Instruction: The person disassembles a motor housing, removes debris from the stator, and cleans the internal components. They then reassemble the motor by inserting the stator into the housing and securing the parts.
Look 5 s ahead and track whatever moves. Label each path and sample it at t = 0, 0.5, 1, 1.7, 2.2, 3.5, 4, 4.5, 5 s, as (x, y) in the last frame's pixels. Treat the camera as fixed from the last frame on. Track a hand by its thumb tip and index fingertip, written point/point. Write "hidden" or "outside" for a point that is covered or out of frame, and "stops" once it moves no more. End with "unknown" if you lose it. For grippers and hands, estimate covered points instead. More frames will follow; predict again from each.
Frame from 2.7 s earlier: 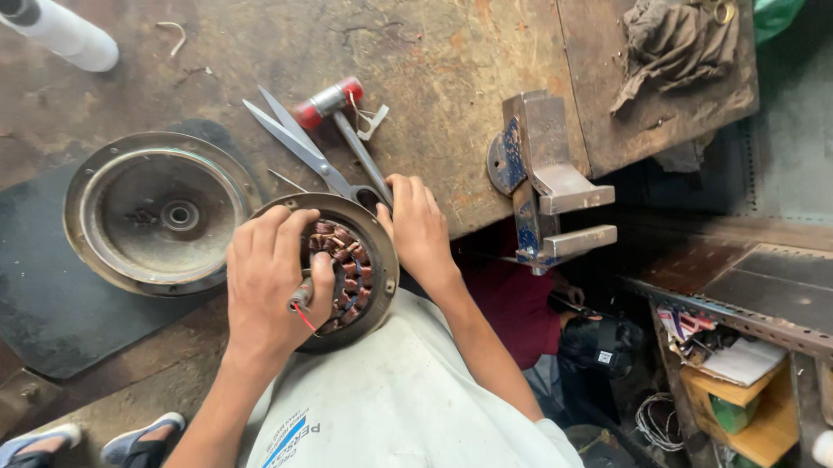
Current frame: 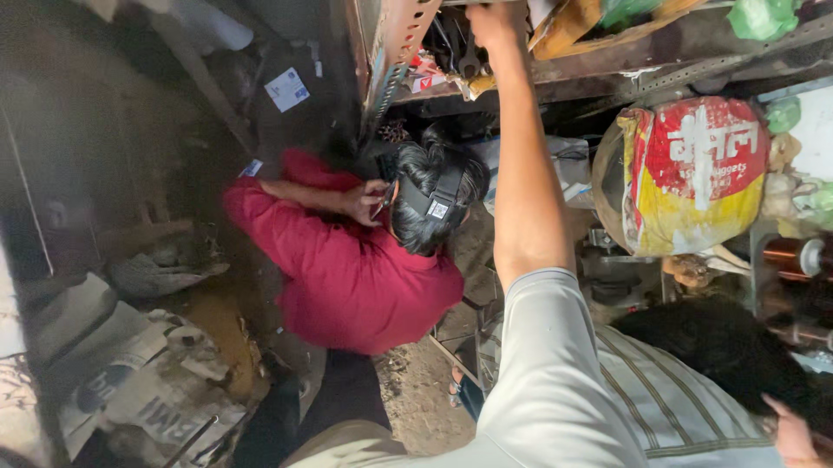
red-tipped mallet: hidden hidden (612, 288) outside outside outside stops
right hand: outside/(472, 5) (440, 1)/outside (595, 321)/(574, 279) outside outside outside outside outside outside

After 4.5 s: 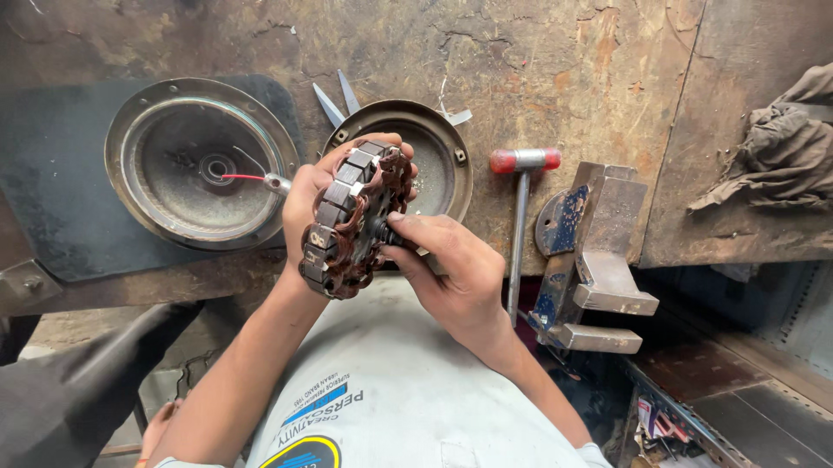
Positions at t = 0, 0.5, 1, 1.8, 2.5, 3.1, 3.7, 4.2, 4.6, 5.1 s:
copper-wound stator with shaft: (357, 218) (434, 209) (465, 233) (465, 296) (462, 302) (427, 280) (410, 265) (409, 266) (414, 274) (419, 282)
small metal washer: hidden (398, 206) (446, 225) (437, 283) (440, 290) (335, 236) (326, 218) (333, 256) (278, 226) (293, 204)
red and black lead wire: (242, 177) (300, 196) (392, 192) (350, 262) (359, 264) (356, 239) (339, 230) (335, 229) (332, 229) (354, 239)
left hand: (333, 171)/(394, 146) (397, 164)/(423, 138) (429, 252)/(442, 199) (426, 309)/(442, 260) (431, 318)/(446, 267) (338, 260)/(340, 213) (323, 241)/(329, 193) (339, 279)/(333, 235) (293, 250)/(273, 204) (315, 204)/(303, 162)
right hand: (389, 250)/(400, 224) (433, 297)/(482, 137) (491, 285)/(489, 188) (441, 383)/(521, 223) (447, 388)/(513, 234) (418, 333)/(477, 219) (388, 319)/(461, 202) (383, 311)/(458, 201) (388, 319)/(464, 212) (403, 343)/(476, 221)

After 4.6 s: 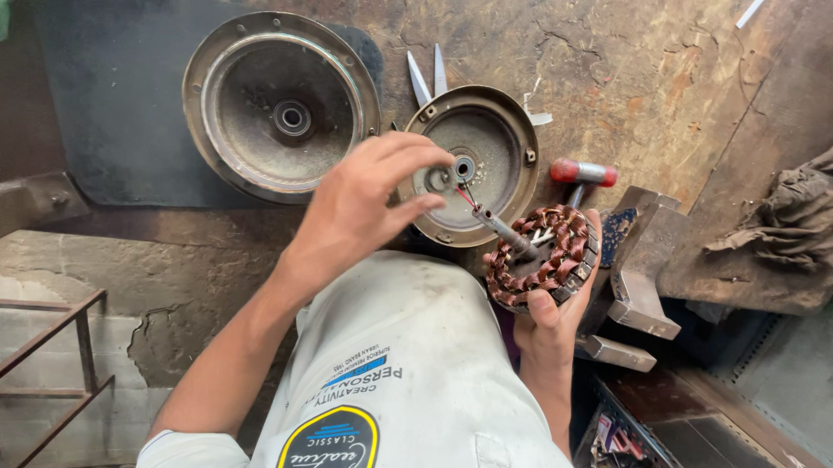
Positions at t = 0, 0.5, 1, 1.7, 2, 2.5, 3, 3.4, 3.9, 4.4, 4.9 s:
copper-wound stator with shaft: (544, 257) (564, 264) (545, 251) (501, 209) (507, 212) (504, 159) (549, 231) (544, 217) (568, 241) (602, 262) (603, 272)
large round metal motor housing: (281, 109) (281, 109) (290, 104) (294, 106) (291, 110) (285, 110) (302, 117) (309, 111) (328, 113) (506, 148) (501, 182)
small metal washer: (439, 178) (438, 161) (438, 148) stops
red and black lead wire: (465, 196) (502, 210) (456, 192) (397, 157) (406, 156) (437, 109) (477, 180) (485, 152) (526, 180) (583, 188) (593, 211)
left hand: (441, 206)/(446, 155) (442, 168)/(451, 124) (256, 118)/(199, 80) (252, 142)/(205, 110) (229, 115)/(183, 82) (229, 59)/(234, 38) (245, 97)/(203, 75) (251, 121)/(212, 96) (265, 125)/(228, 105) (505, 183)/(505, 151) (502, 213)/(491, 224)
right hand: (535, 292)/(590, 211) (569, 315)/(614, 221) (519, 318)/(610, 197) (472, 270)/(564, 144) (470, 268)/(575, 147) (540, 173)/(519, 124) (567, 302)/(606, 163) (574, 244)/(557, 174) (602, 267)/(583, 208) (640, 291)/(615, 224) (638, 303)/(619, 242)

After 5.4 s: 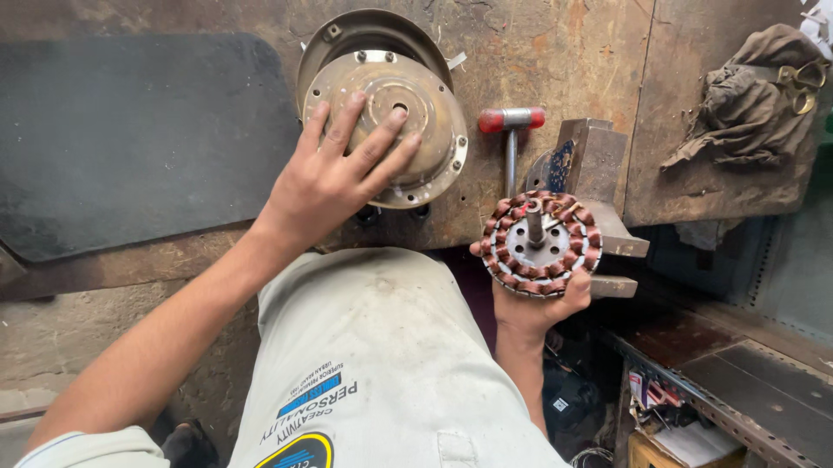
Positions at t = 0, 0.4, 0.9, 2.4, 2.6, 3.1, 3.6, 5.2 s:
copper-wound stator with shaft: (540, 243) (530, 228) (530, 219) (402, 193) (421, 174) (408, 222) (399, 213) (408, 247)
large round metal motor housing: (385, 129) (372, 101) (276, 41) (355, 139) (344, 129) (153, 161) (121, 148) (162, 149)
red and black lead wire: (498, 172) (508, 188) (511, 175) (398, 152) (364, 165) (490, 215) (451, 205) (360, 241)
left hand: (376, 158)/(418, 134) (371, 155)/(409, 145) (276, 99)/(225, 38) (331, 214)/(272, 116) (311, 204)/(248, 114) (138, 219)/(65, 177) (104, 208)/(26, 185) (98, 203)/(128, 213)
right hand: (587, 277)/(556, 198) (576, 258)/(545, 178) (576, 255)/(545, 173) (358, 237)/(410, 155) (370, 250)/(486, 113) (482, 240)/(421, 146) (452, 228)/(407, 143) (429, 282)/(430, 195)

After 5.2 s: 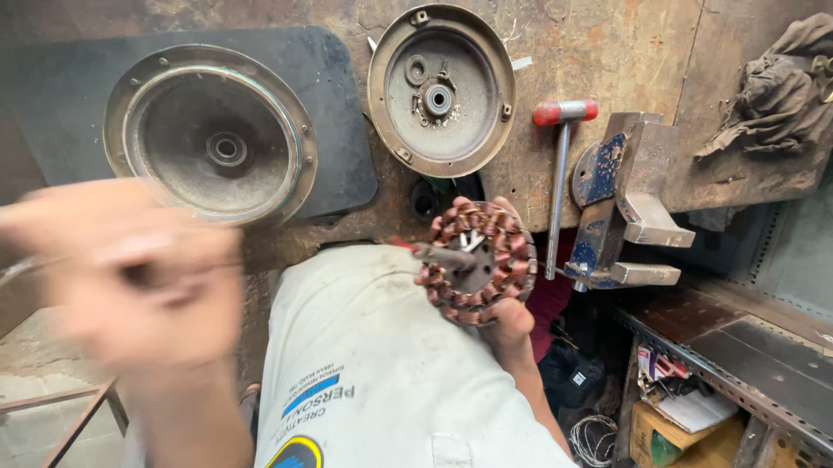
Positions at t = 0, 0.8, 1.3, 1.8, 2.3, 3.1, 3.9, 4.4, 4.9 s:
copper-wound stator with shaft: (478, 263) (493, 252) (492, 264) (504, 263) (496, 269) (522, 237) (313, 218) (265, 203) (284, 177)
large round metal motor housing: (211, 140) (211, 140) (211, 140) (211, 140) (211, 140) (211, 140) (220, 184) (222, 183) (215, 171)
red and black lead wire: (402, 243) (433, 240) (393, 268) (422, 229) (370, 314) outside stops
left hand: (223, 232)/(239, 238) (427, 229)/(440, 219) (394, 236)/(403, 238) (411, 266)/(425, 272) (342, 314)/(350, 321) (257, 94)/(221, 76) (222, 238)/(162, 185) (227, 242)/(159, 184) (231, 234)/(151, 163)
right hand: (512, 304)/(492, 207) (525, 286)/(513, 196) (499, 321)/(516, 206) (522, 314)/(534, 204) (501, 330)/(529, 206) (532, 283)/(560, 183) (299, 274)/(305, 155) (273, 262)/(229, 151) (272, 246)/(275, 111)

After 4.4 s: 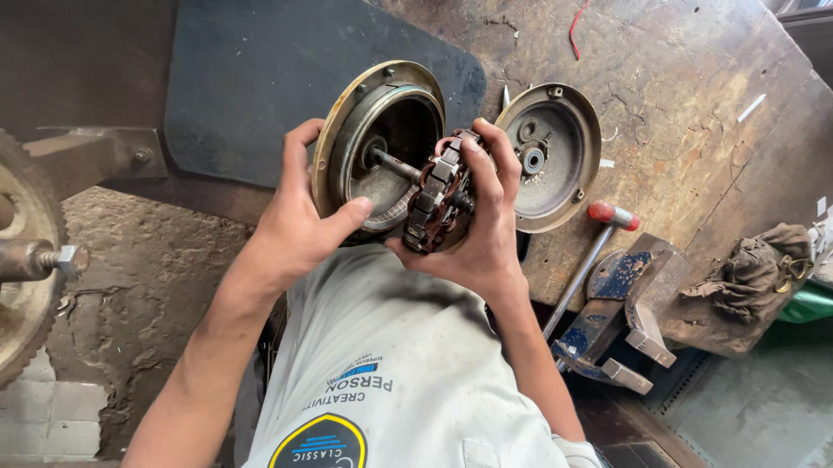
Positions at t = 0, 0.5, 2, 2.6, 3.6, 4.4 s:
red-tipped mallet: (601, 241) (601, 241) (601, 241) (601, 241) (601, 241) (613, 264)
copper-wound stator with shaft: (441, 191) (460, 177) (516, 213) hidden (472, 290) (472, 277)
large round metal motor housing: (379, 151) (394, 142) (478, 187) (512, 268) (458, 257) (453, 250)
left hand: (367, 204)/(329, 125) (392, 201)/(353, 109) (433, 181)/(463, 122) (499, 249)/(536, 188) (457, 275)/(487, 275) (461, 275)/(493, 244)
right hand: (392, 240)/(470, 142) (399, 225)/(500, 127) (464, 270)/(551, 153) (490, 356)/(566, 241) (463, 318)/(491, 306) (584, 299)/(611, 290)

